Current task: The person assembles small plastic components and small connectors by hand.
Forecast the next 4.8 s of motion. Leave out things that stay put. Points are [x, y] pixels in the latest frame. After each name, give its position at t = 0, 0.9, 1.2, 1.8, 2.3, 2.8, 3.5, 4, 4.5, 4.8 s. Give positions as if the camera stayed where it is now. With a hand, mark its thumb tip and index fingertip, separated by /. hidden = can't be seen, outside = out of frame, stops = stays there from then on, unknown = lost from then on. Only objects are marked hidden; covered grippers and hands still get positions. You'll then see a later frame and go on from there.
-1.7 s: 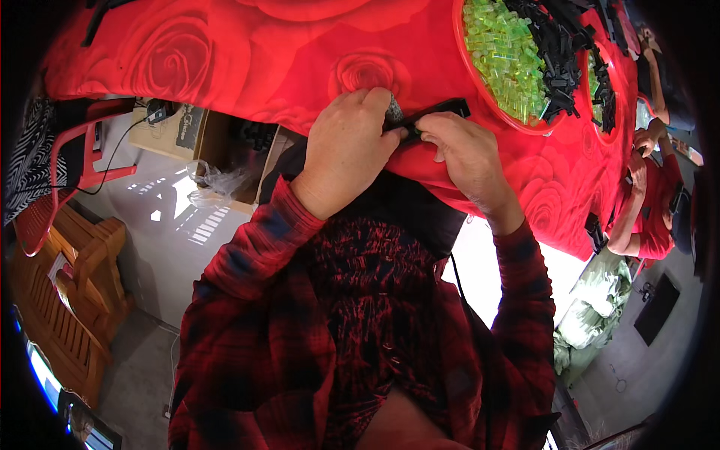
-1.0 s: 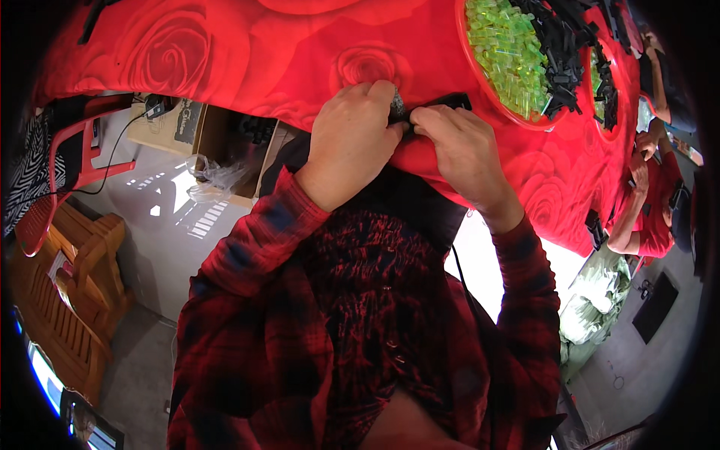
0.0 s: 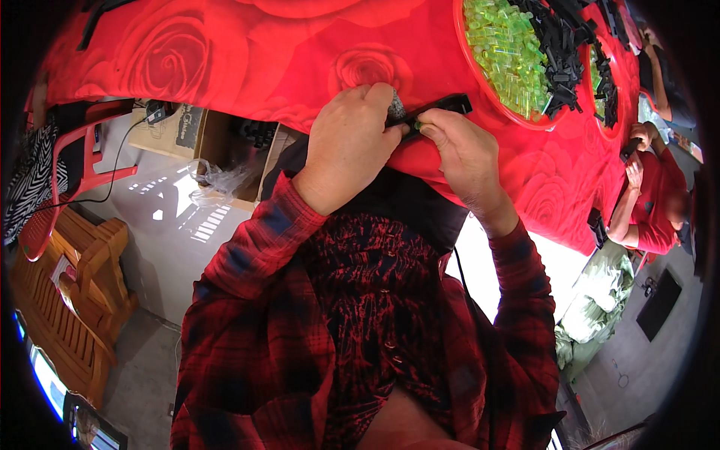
left hand: [400, 126]/[380, 113] [401, 127]/[383, 112] [400, 127]/[381, 113] [399, 127]/[382, 112] [401, 128]/[382, 113] [401, 128]/[381, 115] [401, 130]/[382, 114] [400, 129]/[383, 112] [397, 129]/[380, 114] [391, 146]/[385, 118]
right hand: [425, 130]/[426, 119] [428, 137]/[433, 122] [423, 137]/[429, 122] [424, 132]/[424, 123] [431, 134]/[434, 123] [430, 134]/[433, 122] [433, 136]/[431, 125] [428, 134]/[424, 124] [518, 81]/[521, 72] [519, 63]/[523, 56]

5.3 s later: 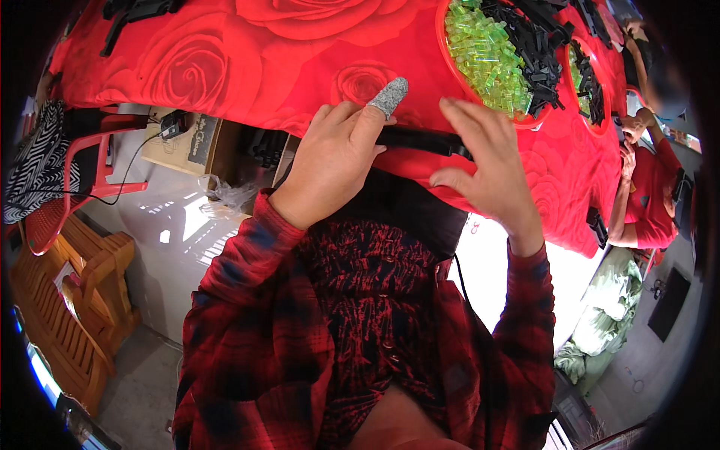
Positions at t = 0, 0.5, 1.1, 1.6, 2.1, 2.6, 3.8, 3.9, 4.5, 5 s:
long black plastic housing: [396, 136] [409, 106] [407, 124] [415, 140] [415, 139] [435, 156] [434, 185] [438, 180] [399, 129] [406, 129]
left hand: [372, 150]/[383, 113] [383, 133]/[346, 87] [404, 145]/[416, 127] [405, 149]/[426, 138] [401, 145]/[422, 128] [419, 172]/[403, 175] [423, 187]/[423, 187] [423, 182]/[422, 183] [395, 138]/[402, 141] [400, 137]/[408, 135]
right hand: [446, 147]/[450, 105] [437, 165]/[455, 135] [433, 184]/[452, 154] [438, 195]/[461, 163] [422, 209]/[447, 170] [521, 117]/[499, 80] [529, 133]/[481, 109] [526, 128]/[482, 106] [511, 84]/[517, 74] [452, 110]/[453, 85]

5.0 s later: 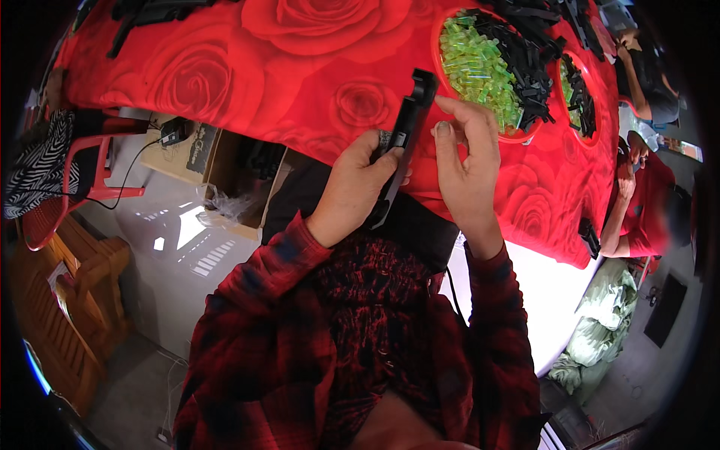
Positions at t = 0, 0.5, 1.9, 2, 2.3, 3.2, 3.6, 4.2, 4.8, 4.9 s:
long black plastic housing: [401, 144] [413, 145] [409, 141] [394, 127] [402, 135] [386, 137] [395, 142] [390, 139] [385, 133] [385, 132]
small green translucent vial: hidden hidden hidden hidden hidden [425, 114] [413, 113] [400, 125] stops
left hand: [395, 151]/[403, 150] [407, 156]/[395, 163] [405, 149]/[389, 149] [392, 138]/[375, 144] [396, 142]/[379, 145] [379, 145]/[370, 131] [385, 150]/[374, 146] [380, 146]/[370, 133] [377, 139]/[356, 135] [377, 141]/[357, 136]
right hand: [445, 125]/[446, 102] [474, 95]/[450, 74] [483, 104]/[442, 97] [492, 93]/[475, 90] [486, 84]/[512, 81] [435, 109]/[436, 96] [421, 113]/[422, 105] [407, 119]/[413, 112] [399, 119]/[409, 117] [398, 118]/[409, 116]

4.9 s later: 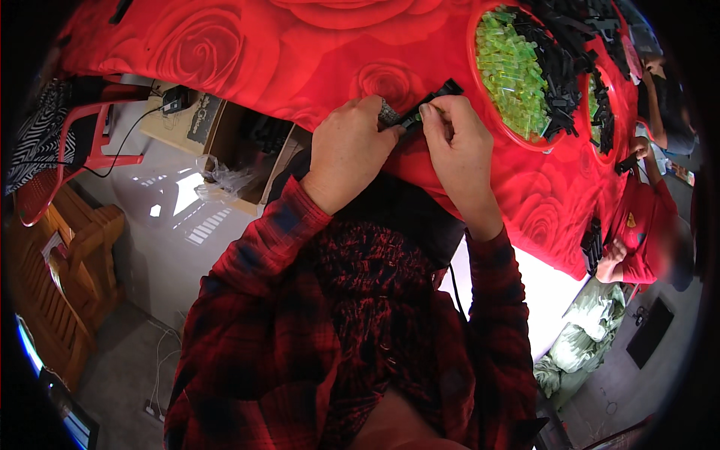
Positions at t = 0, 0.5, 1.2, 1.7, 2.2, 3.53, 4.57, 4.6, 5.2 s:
long black plastic housing: [405, 121] [407, 125] [409, 126] [417, 129] [427, 148] [437, 194] [429, 197] [430, 195] [434, 191]
left hand: [396, 130]/[375, 122] [400, 132]/[375, 123] [397, 133]/[377, 126] [408, 137]/[386, 127] [418, 162]/[407, 144] [424, 201]/[425, 184] [413, 218]/[434, 196] [414, 213]/[430, 197] [419, 203]/[424, 193]
right hand: [422, 109]/[434, 109] [421, 110]/[432, 111] [434, 116]/[438, 113] [525, 92]/[530, 85] [480, 158]/[484, 138] [474, 206]/[460, 195] [455, 190]/[461, 187] [457, 190]/[463, 187] [461, 188]/[465, 188]

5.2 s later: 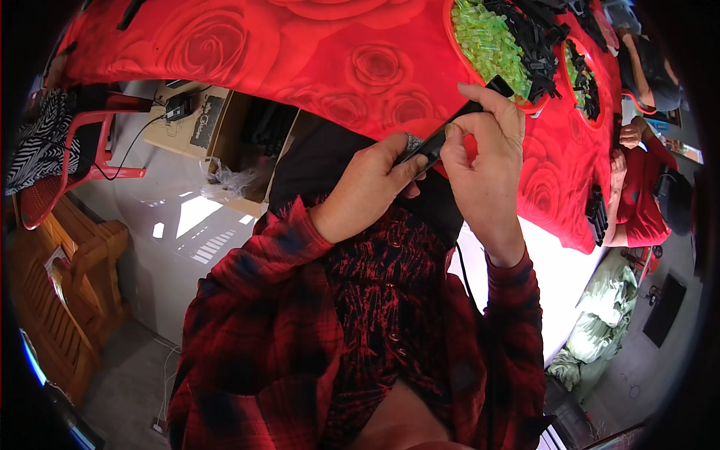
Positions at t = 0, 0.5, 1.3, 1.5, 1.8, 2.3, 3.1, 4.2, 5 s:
long black plastic housing: [432, 146] [426, 148] [426, 127] [428, 136] [429, 134] [446, 145] [443, 146] [440, 147] [444, 164]
left hand: [419, 163]/[423, 156] [412, 162]/[430, 156] [421, 140]/[430, 140] [419, 157]/[420, 145] [413, 152]/[414, 144] [421, 162]/[437, 152] [422, 159]/[430, 153] [422, 165]/[436, 155] [419, 173]/[422, 166]
right hand: [456, 136]/[459, 132] [450, 125]/[451, 120] [449, 123]/[454, 115] [454, 134]/[458, 128] [472, 139]/[484, 112] [506, 106]/[508, 77] [501, 117]/[497, 82] [491, 106]/[490, 74] [501, 144]/[506, 108]

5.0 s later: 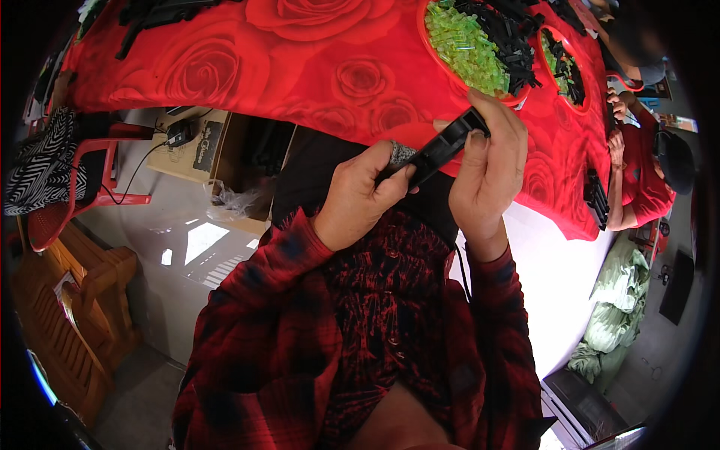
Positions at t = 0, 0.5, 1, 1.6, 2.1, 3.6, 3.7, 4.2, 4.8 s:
long black plastic housing: [428, 160] [428, 170] [424, 165] [411, 142] [409, 138] [395, 129] [395, 128] [398, 134] [389, 136]
left hand: [407, 172]/[410, 165] [414, 177]/[417, 170] [411, 179]/[430, 156] [395, 149]/[413, 138] [392, 145]/[408, 136] [390, 142]/[396, 142] [389, 141]/[394, 141] [393, 144]/[389, 142] [383, 143]/[379, 134]
right hand: [478, 133]/[476, 98] [475, 153]/[479, 120] [469, 108]/[464, 82] [403, 177]/[439, 106] [406, 164]/[433, 113] [389, 165]/[404, 115] [394, 165]/[403, 116] [424, 131]/[429, 119] [420, 144]/[431, 106]

